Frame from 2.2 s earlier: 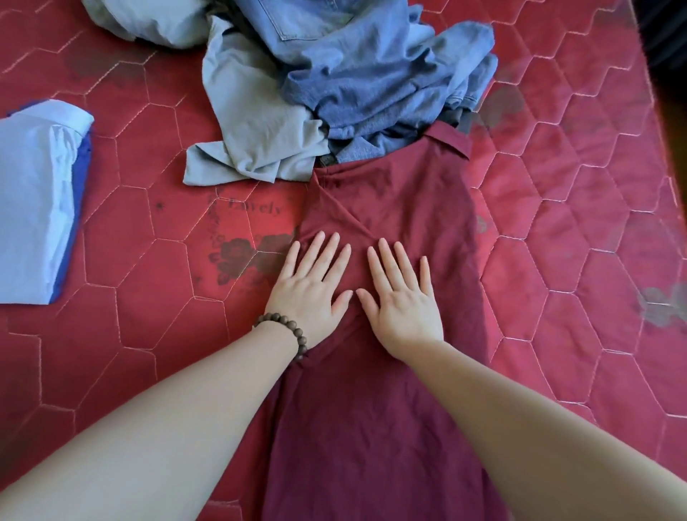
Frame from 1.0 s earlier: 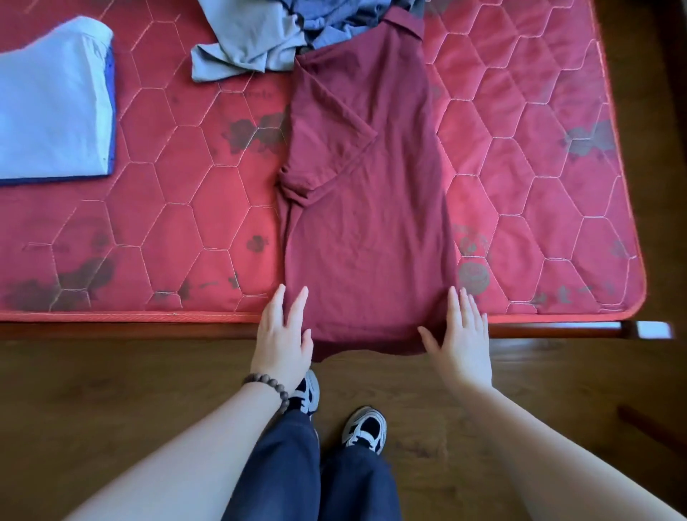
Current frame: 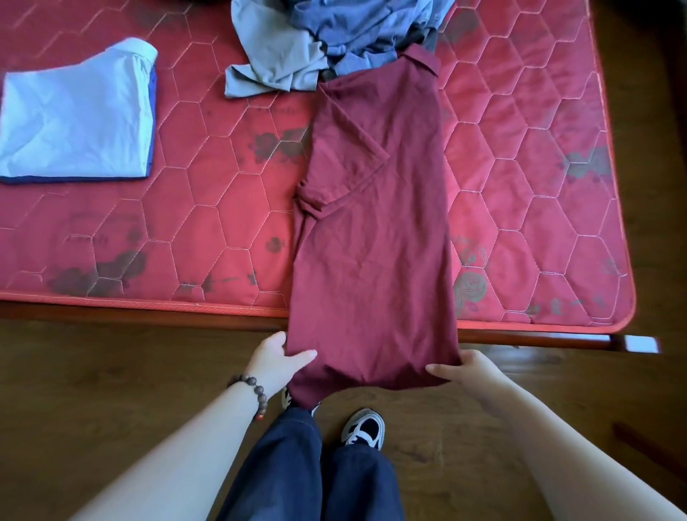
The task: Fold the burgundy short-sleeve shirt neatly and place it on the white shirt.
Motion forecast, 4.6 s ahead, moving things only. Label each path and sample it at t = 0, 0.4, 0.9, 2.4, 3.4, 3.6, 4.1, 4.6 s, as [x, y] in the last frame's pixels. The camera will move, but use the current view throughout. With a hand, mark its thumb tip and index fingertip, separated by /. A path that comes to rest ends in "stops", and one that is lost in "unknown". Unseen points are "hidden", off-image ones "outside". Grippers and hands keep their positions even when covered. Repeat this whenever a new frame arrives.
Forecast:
burgundy short-sleeve shirt: [376, 226] [379, 241] [374, 197] [377, 200] [378, 195] [378, 195] [380, 171] [370, 152]
left hand: [314, 350]/[308, 348] [291, 332]/[304, 305] [306, 239]/[297, 225] [308, 228]/[302, 246] [292, 240]/[326, 218] [272, 243]/[321, 235] [296, 190]/[311, 186] [315, 120]/[315, 128]
right hand: [423, 369]/[430, 366] [453, 350]/[452, 307] [448, 245]/[438, 245] [435, 235]/[443, 237] [456, 237]/[429, 206] [474, 259]/[427, 235] [463, 207]/[426, 199] [424, 130]/[427, 146]

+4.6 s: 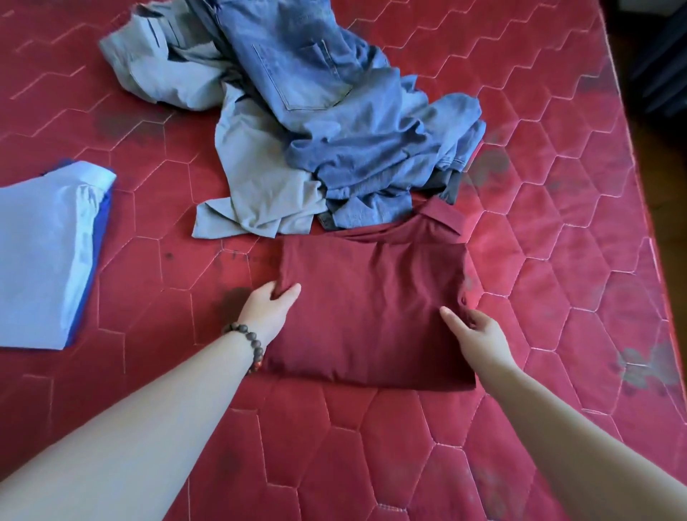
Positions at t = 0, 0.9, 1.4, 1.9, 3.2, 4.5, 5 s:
burgundy short-sleeve shirt: [370, 306] [370, 333] [344, 380] [348, 366] [26, 267] [59, 280] [63, 269]
left hand: [301, 284]/[301, 292] [302, 302]/[297, 311] [263, 336]/[254, 338] [264, 316]/[260, 323] outside outside outside
right hand: [441, 307]/[443, 320] [444, 315]/[453, 335] [417, 334]/[438, 311] [430, 305]/[446, 313] [11, 225]/[27, 194] [43, 213]/[67, 204] [52, 212]/[94, 199]

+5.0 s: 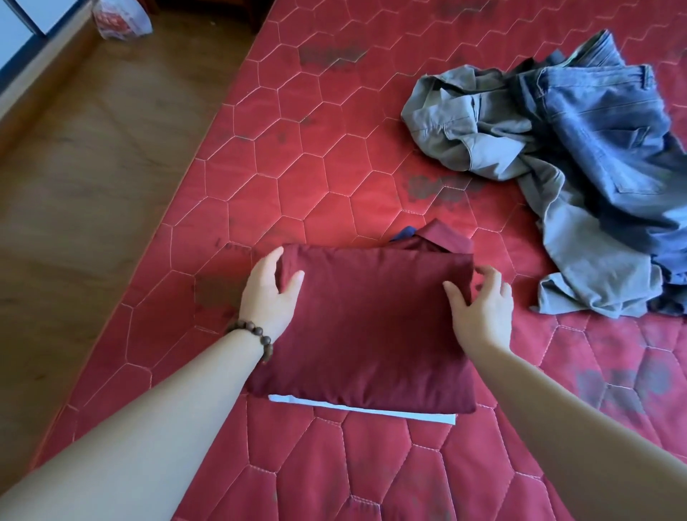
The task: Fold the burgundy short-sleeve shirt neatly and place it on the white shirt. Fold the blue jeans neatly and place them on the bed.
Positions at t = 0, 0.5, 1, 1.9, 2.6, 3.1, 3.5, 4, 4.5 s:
blue jeans: [628, 177] [628, 177] [628, 177] [628, 177] [628, 177] [628, 177] [628, 177] [618, 196] outside
left hand: [298, 271]/[280, 249] [316, 381]/[342, 344] [364, 385]/[360, 342] [367, 368]/[362, 321] [443, 346]/[424, 310] [673, 312]/[629, 252] [660, 269]/[618, 212] [667, 266]/[629, 211] outside
right hand: [446, 284]/[473, 272] [399, 411]/[387, 353] [385, 365]/[385, 323] [367, 381]/[370, 327] [493, 375]/[484, 334] outside/[681, 302] [648, 234]/[669, 190] [674, 243]/[671, 240] outside

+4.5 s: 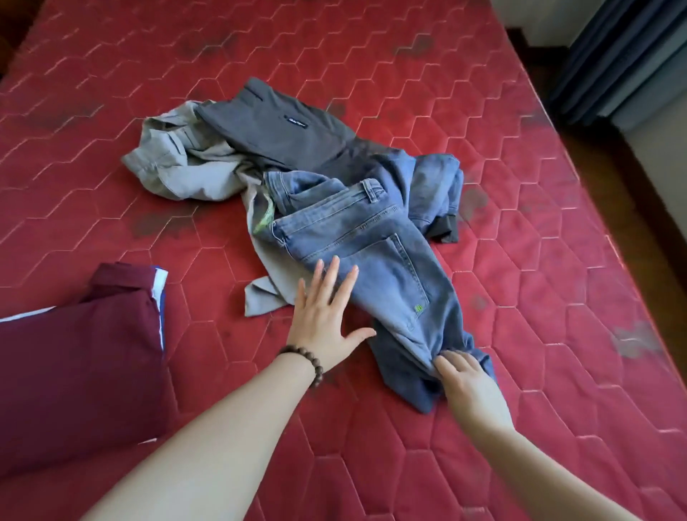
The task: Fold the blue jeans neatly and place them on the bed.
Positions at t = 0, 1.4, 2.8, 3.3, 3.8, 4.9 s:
blue jeans: [386, 279] [434, 390] hidden hidden hidden hidden
left hand: [376, 328]/[353, 266] [397, 435]/[398, 384] unknown
right hand: [444, 396]/[440, 379] [414, 438]/[412, 426] unknown

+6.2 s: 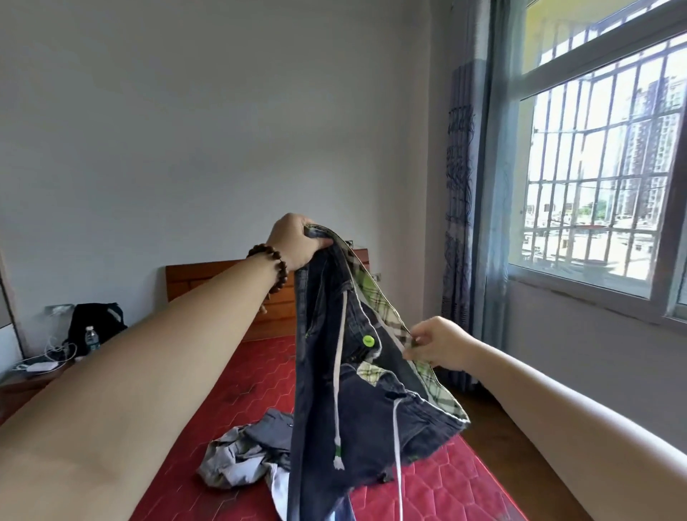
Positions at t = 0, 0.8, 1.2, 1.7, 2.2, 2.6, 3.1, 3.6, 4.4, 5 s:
blue jeans: [349, 397] [328, 394] [340, 382] [360, 379] [363, 375] [351, 373] [360, 377] [376, 368] [408, 405] [434, 443]
left hand: [332, 240]/[323, 240] [238, 264]/[217, 269] [232, 269]/[235, 268] [301, 264]/[302, 279] [389, 275]/[380, 266] [344, 267]/[351, 270] [345, 309]/[345, 313] [350, 356]/[346, 351] [382, 371]/[375, 356] [391, 309]/[394, 313]
right hand: [399, 357]/[405, 354] [420, 325]/[407, 288] [445, 280]/[440, 277] [405, 262]/[402, 267] [399, 245]/[357, 261] [360, 271]/[370, 238] [353, 276]/[357, 260] [353, 242]/[371, 221] [366, 263]/[381, 229] [482, 323]/[473, 305]

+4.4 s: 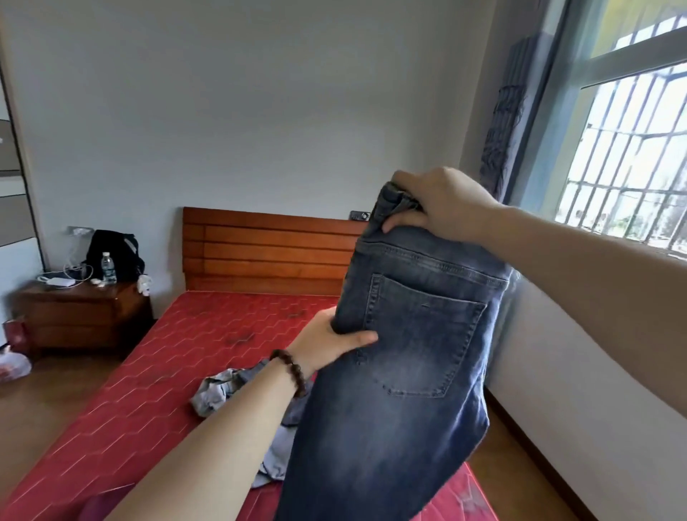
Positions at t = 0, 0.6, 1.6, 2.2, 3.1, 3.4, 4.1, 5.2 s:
blue jeans: [397, 376] [420, 418] [379, 493] outside [393, 446] [380, 447] [372, 474] [374, 465]
left hand: [377, 340]/[373, 325] [398, 280]/[401, 285] [317, 267]/[324, 266] [289, 403]/[306, 414] [358, 377]/[354, 385] [355, 383]/[350, 391] [345, 441]/[340, 433] [362, 459]/[359, 449]
right hand: [381, 227]/[404, 196] [490, 312]/[484, 292] [480, 480]/[469, 459] [435, 459]/[419, 440] [412, 399]/[418, 404] [400, 400]/[408, 408] [385, 440]/[395, 434] [368, 464]/[370, 454]

